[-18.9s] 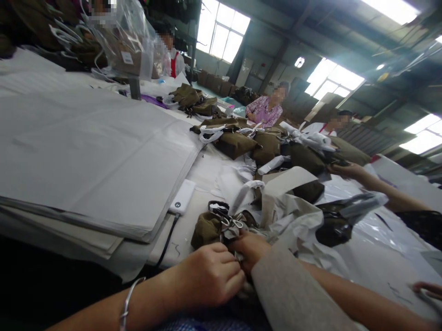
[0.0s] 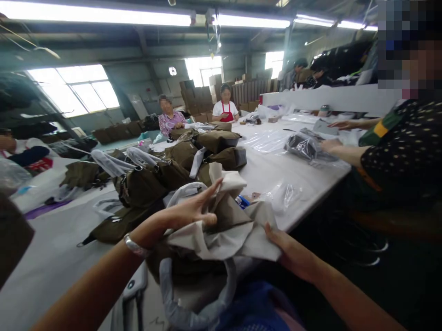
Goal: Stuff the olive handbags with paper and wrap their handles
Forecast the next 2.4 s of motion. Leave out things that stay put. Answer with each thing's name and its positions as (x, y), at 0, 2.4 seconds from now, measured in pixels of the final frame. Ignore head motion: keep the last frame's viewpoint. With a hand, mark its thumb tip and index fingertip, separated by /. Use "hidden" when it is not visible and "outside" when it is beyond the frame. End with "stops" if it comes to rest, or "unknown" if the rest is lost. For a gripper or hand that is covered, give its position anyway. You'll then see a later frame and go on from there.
olive handbag with white-wrapped handles: (193, 267) (191, 278)
large crumpled paper sheet: (224, 225) (201, 259)
left hand: (220, 223)/(221, 180) (208, 269)/(217, 263)
right hand: (261, 224)/(248, 236) (193, 229)/(188, 230)

